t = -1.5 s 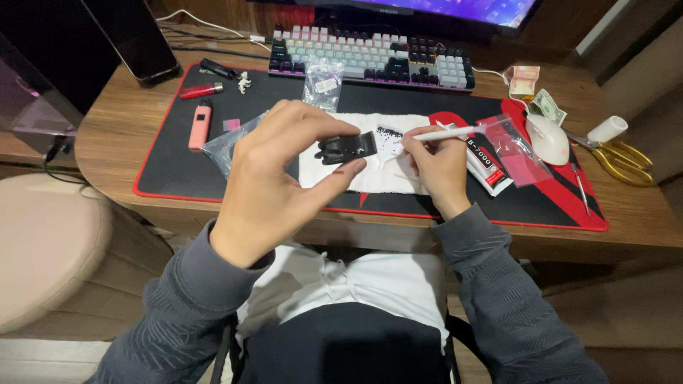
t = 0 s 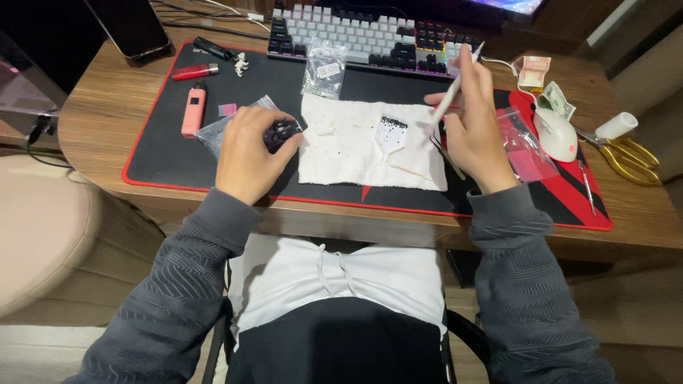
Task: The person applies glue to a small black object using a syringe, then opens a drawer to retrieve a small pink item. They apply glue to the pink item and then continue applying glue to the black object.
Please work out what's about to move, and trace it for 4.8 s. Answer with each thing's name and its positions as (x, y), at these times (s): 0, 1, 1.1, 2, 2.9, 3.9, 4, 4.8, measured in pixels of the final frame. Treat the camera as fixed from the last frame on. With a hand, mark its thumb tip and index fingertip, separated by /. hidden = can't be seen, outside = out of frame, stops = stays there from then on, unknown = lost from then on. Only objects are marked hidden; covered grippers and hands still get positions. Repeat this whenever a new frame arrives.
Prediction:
small black plastic clip: (282, 132) (380, 192) (380, 192) (354, 183) (357, 188) (386, 169) (391, 177) (416, 190)
white applicator pen with pink end: (454, 90) (403, 95) (409, 95) (465, 98) (426, 107) (610, 133) (611, 163) (603, 218)
left hand: (296, 138)/(292, 122) (390, 201)/(389, 183) (390, 201)/(387, 183) (367, 192)/(365, 175) (370, 196)/(367, 180) (398, 178)/(391, 146) (407, 190)/(397, 154) (421, 212)/(419, 164)
right hand: (459, 112)/(464, 48) (386, 110)/(387, 82) (390, 112)/(393, 84) (432, 104)/(418, 101) (395, 123)/(395, 127) (533, 133)/(514, 147) (552, 160)/(528, 164) (529, 201)/(519, 189)

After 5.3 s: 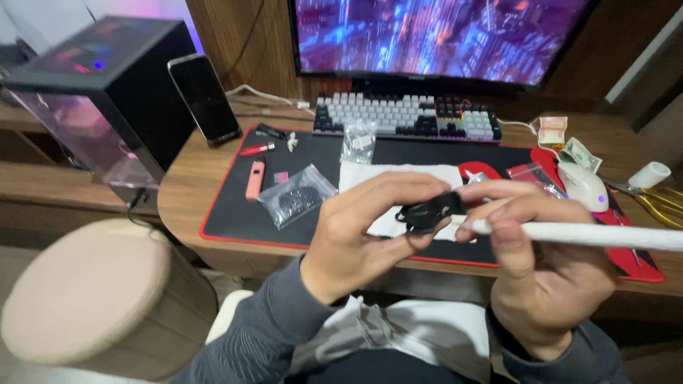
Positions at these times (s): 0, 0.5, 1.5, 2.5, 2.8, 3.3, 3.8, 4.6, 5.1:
small black plastic clip: (430, 212) (425, 223) (439, 242) (434, 238) (434, 239) (435, 240) (435, 240) (431, 233) (427, 224)
white applicator pen with pink end: (587, 235) (607, 255) (644, 285) (613, 291) (613, 288) (611, 288) (613, 291) (617, 283) (621, 258)
left hand: (437, 231)/(435, 193) (437, 233)/(437, 207) (453, 254)/(450, 222) (445, 247)/(444, 218) (445, 252)/(443, 219) (445, 250)/(443, 221) (445, 252)/(442, 220) (447, 243)/(440, 218) (441, 237)/(437, 210)
right hand: (507, 217)/(505, 219) (501, 238)/(492, 235) (530, 257)/(504, 254) (504, 257)/(494, 248) (502, 255)/(492, 248) (498, 253)/(489, 250) (497, 255)/(490, 250) (500, 249)/(496, 247) (517, 242)/(504, 241)

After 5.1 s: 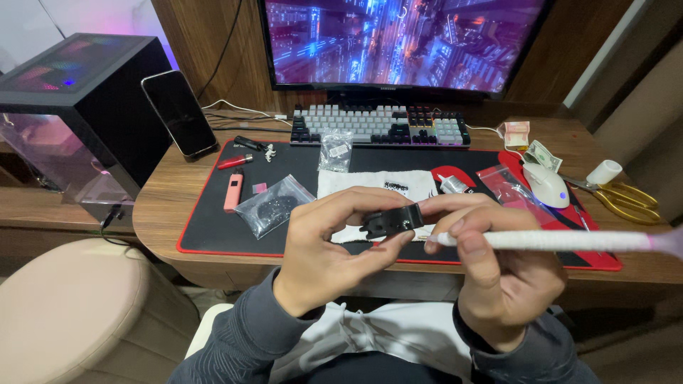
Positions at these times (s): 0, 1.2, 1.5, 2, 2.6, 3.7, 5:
small black plastic clip: (393, 222) (334, 171) (335, 171) (337, 174) (341, 175) (370, 189) (382, 209)
white applicator pen with pink end: (560, 241) (417, 158) (414, 160) (412, 162) (411, 163) (444, 141) (526, 207)
left hand: (407, 233)/(401, 208) (345, 182)/(340, 162) (346, 183)/(341, 164) (348, 186)/(343, 168) (351, 186)/(348, 171) (379, 201)/(372, 183) (399, 212)/(384, 192)
right hand: (472, 233)/(463, 233) (393, 171)/(394, 175) (391, 176)/(391, 180) (388, 178)/(390, 184) (387, 180)/(390, 185) (440, 134)/(431, 147) (441, 194)/(441, 200)

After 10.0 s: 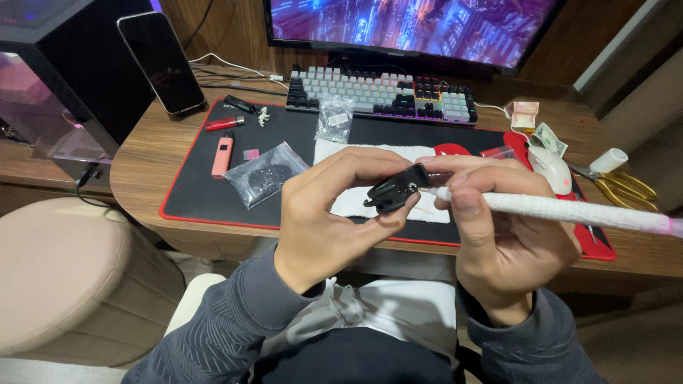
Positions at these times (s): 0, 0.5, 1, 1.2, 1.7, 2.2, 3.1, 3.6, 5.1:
small black plastic clip: (397, 188) (401, 203) (401, 205) (401, 206) (402, 205) (401, 206) (403, 203) (400, 198) (328, 161)
white applicator pen with pink end: (568, 210) (569, 236) (567, 236) (567, 235) (567, 229) (566, 227) (576, 219) (583, 216) (438, 145)
left hand: (415, 195)/(402, 170) (415, 204)/(407, 177) (415, 208)/(408, 180) (416, 208)/(409, 180) (416, 208)/(409, 180) (416, 209)/(409, 182) (421, 205)/(410, 180) (417, 202)/(411, 179) (340, 171)/(333, 160)
right hand: (468, 185)/(462, 190) (472, 209)/(461, 210) (470, 210)/(465, 207) (470, 207)/(464, 209) (471, 202)/(467, 204) (473, 202)/(471, 203) (505, 199)/(494, 201) (525, 197)/(506, 199) (408, 154)/(408, 155)

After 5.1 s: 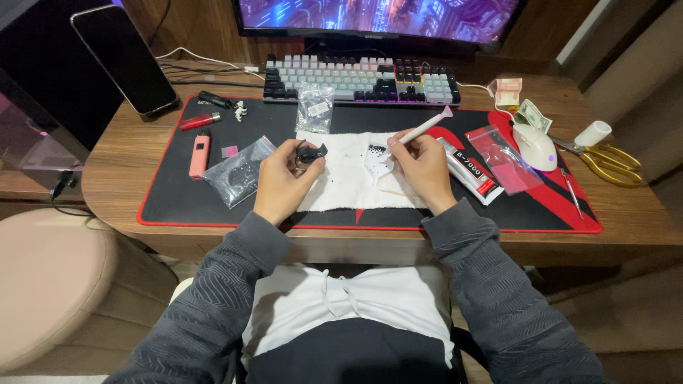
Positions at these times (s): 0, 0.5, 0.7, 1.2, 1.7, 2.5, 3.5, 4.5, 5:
white applicator pen with pink end: (420, 129) (423, 132) (427, 156) (405, 136) (392, 128) (395, 126) (388, 128) (383, 130) (383, 131)
right hand: (391, 141)/(391, 142) (398, 148)/(396, 141) (409, 156)/(405, 145) (406, 139)/(412, 99) (373, 140)/(392, 113) (377, 139)/(394, 116) (373, 143)/(386, 117) (371, 138)/(379, 123) (375, 147)/(375, 123)

